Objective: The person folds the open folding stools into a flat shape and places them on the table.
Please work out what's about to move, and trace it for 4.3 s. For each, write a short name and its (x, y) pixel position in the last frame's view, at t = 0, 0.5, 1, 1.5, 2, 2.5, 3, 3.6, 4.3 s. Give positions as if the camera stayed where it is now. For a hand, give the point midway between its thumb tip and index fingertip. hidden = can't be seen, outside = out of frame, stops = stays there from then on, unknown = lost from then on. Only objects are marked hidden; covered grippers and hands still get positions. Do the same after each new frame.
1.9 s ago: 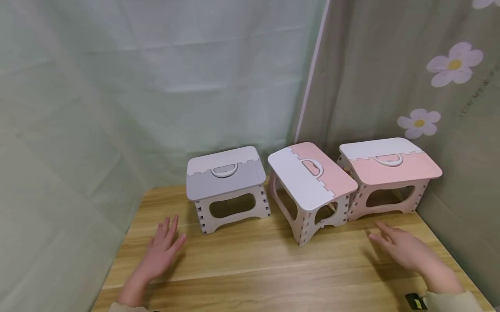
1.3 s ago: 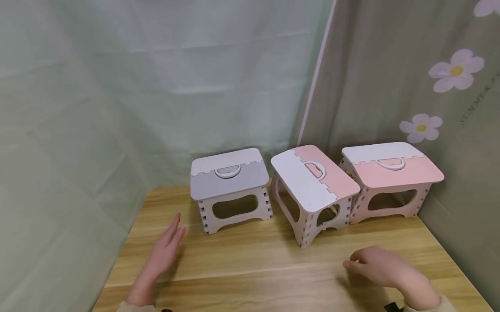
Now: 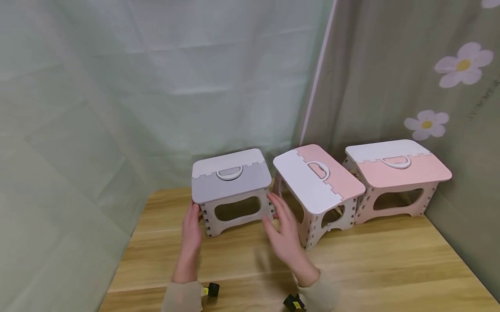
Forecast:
gray and white folding stool: (233, 191) (233, 191) (233, 190) (233, 190) (232, 191) (230, 194) (230, 195) (229, 197) (228, 202)
right hand: (257, 206) (262, 192) (264, 188) (261, 192) (261, 193) (260, 195) (255, 205) (253, 206) (252, 217)

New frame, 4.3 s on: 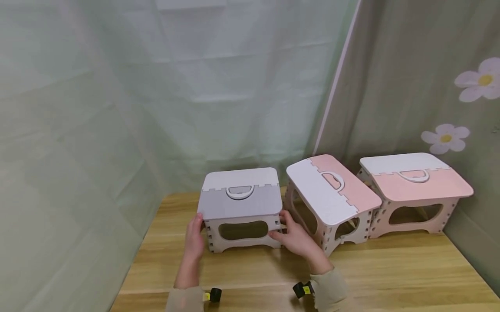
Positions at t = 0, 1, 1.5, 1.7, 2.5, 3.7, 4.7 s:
left hand: (195, 212) (200, 219) (210, 226) (209, 229) (211, 239) stops
right hand: (264, 224) (264, 232) (267, 232) (268, 233) (266, 239) (263, 239) (263, 242)

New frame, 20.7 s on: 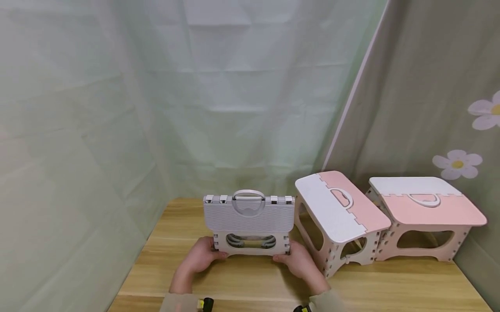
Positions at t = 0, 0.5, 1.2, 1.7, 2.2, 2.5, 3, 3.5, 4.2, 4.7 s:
gray and white folding stool: (249, 224) (249, 225) (249, 225) (247, 226) (248, 227) (247, 227) (246, 227) (247, 226) (239, 224) (230, 227)
left hand: (218, 254) (218, 251) (216, 243) (216, 245) (216, 246) (216, 245) (218, 244) (217, 241) (202, 241) (188, 246)
right hand: (267, 254) (270, 252) (273, 246) (271, 252) (268, 256) (268, 255) (269, 250) (268, 250) (259, 255) (245, 264)

